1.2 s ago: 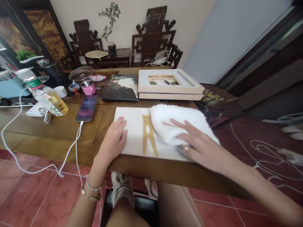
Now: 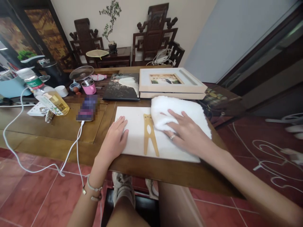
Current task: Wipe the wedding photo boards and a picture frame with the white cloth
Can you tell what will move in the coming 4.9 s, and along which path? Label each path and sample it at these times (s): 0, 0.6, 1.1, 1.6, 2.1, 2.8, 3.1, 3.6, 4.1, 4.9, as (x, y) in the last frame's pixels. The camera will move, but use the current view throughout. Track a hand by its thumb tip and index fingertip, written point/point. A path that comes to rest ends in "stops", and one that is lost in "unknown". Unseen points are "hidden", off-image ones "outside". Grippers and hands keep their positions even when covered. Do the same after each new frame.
white fluffy cloth: (180, 115) (185, 130) (183, 135) (172, 118) (170, 144) (168, 119) (169, 148) (164, 115) (162, 126) (165, 134)
right hand: (166, 131)/(162, 129) (175, 150)/(171, 153) (167, 153)/(160, 154) (160, 134)/(154, 134) (161, 165)/(154, 170) (155, 138)/(147, 135) (165, 175)/(158, 181) (154, 133)/(146, 130) (156, 146)/(147, 145) (161, 157)/(151, 157)

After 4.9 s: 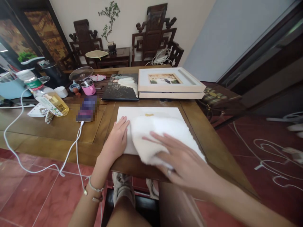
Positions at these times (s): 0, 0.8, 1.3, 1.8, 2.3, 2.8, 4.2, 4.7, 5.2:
white fluffy cloth: (163, 137) (157, 144) (146, 110) (178, 111) (188, 143) (182, 126) (189, 121) (193, 155) (188, 118)
left hand: (126, 130)/(132, 122) (128, 128)/(129, 116) (132, 134)/(132, 124) (126, 133)/(127, 123) (128, 132)/(129, 122) unknown
right hand: (159, 160)/(149, 160) (159, 173)/(147, 174) (133, 122)/(130, 119) (169, 120)/(168, 123) (186, 167)/(181, 169) (170, 144)/(167, 145) (178, 134)/(175, 135) (186, 183)/(186, 191) (173, 130)/(170, 129)

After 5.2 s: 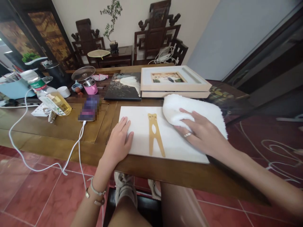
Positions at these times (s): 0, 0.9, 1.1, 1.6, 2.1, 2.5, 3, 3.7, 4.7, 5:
white fluffy cloth: (194, 114) (194, 119) (195, 131) (192, 131) (195, 137) (190, 120) (189, 123) (194, 138) (197, 141) (194, 135)
right hand: (178, 127)/(175, 126) (177, 135)/(175, 134) (180, 151)/(179, 154) (180, 150)/(176, 152) (180, 156)/(173, 157) (176, 136)/(173, 136) (176, 142)/(172, 142) (183, 160)/(178, 164) (181, 159)/(177, 164) (177, 152)/(173, 153)

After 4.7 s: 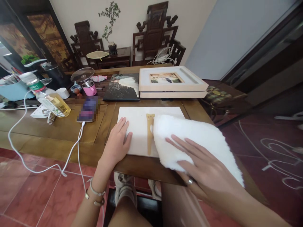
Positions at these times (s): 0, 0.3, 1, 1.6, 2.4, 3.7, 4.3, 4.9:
white fluffy cloth: (195, 145) (191, 139) (191, 137) (190, 136) (189, 136) (192, 142) (188, 131) (191, 134)
right hand: (179, 163)/(175, 168) (175, 156)/(171, 157) (175, 156)/(171, 156) (173, 153)/(169, 153) (173, 154)/(168, 154) (178, 162)/(175, 167) (172, 148)/(170, 150) (175, 153)/(171, 155)

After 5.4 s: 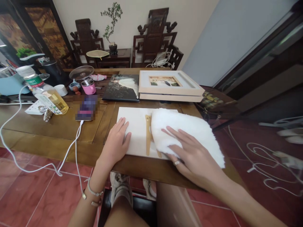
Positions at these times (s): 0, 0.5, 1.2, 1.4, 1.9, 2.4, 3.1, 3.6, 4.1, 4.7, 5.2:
white fluffy cloth: (187, 134) (186, 134) (185, 132) (182, 126) (190, 144) (181, 121) (184, 122) (188, 138) (183, 128) (184, 129) (187, 138)
right hand: (171, 151)/(167, 152) (171, 150)/(166, 152) (168, 147)/(165, 147) (169, 139)/(166, 139) (177, 163)/(172, 167) (166, 133)/(162, 131) (171, 134)/(167, 134) (176, 158)/(171, 161) (168, 141)/(164, 141) (171, 142)/(167, 143) (170, 153)/(166, 153)

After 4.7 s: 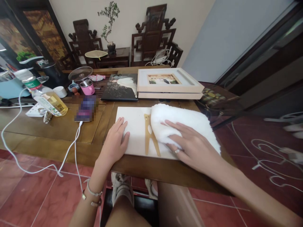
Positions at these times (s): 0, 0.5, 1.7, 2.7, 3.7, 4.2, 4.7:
white fluffy cloth: (184, 127) (187, 136) (186, 135) (187, 137) (187, 137) (187, 138) (186, 134)
right hand: (170, 141)/(166, 142) (169, 153)/(165, 153) (168, 149)/(165, 150) (167, 151)/(163, 151) (166, 152)/(163, 152) (167, 154)/(164, 155) (166, 149)/(164, 150)

